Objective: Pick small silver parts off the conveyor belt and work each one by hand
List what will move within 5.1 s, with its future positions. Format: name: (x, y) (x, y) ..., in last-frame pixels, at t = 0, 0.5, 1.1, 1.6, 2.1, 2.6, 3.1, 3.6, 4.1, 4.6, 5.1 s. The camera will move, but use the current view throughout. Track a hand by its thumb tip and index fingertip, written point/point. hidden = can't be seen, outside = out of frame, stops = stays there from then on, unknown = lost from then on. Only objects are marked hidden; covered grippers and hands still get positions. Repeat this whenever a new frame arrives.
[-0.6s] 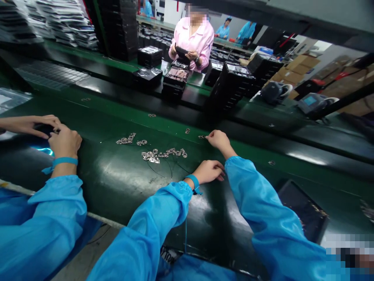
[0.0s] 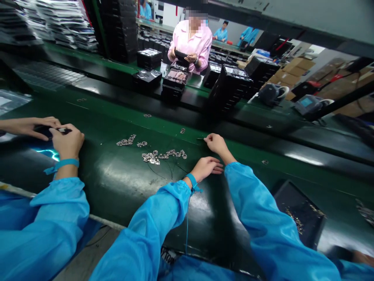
small silver metal part: (203, 139) (222, 168) (227, 171) (227, 173) (226, 174) (227, 172) (227, 173) (227, 176) (228, 174) hidden hidden
left hand: (216, 164)/(221, 164) (224, 166)/(226, 170) (228, 174)/(227, 173) (228, 177)/(228, 176) (227, 177)/(230, 177) (231, 177)/(229, 175) (229, 178)/(230, 178) (229, 180)/(229, 180) (226, 179)/(227, 170) (220, 175)/(224, 173) (219, 162)/(219, 163)
right hand: (205, 140)/(206, 142) (228, 172)/(227, 173) (232, 177)/(230, 178) (230, 178)/(230, 180) (229, 178)/(229, 180) (231, 177)/(231, 179) (230, 177)/(231, 178) (230, 178)/(230, 178) (234, 176)/(233, 177) (199, 134)/(204, 135) (189, 131)/(190, 135)

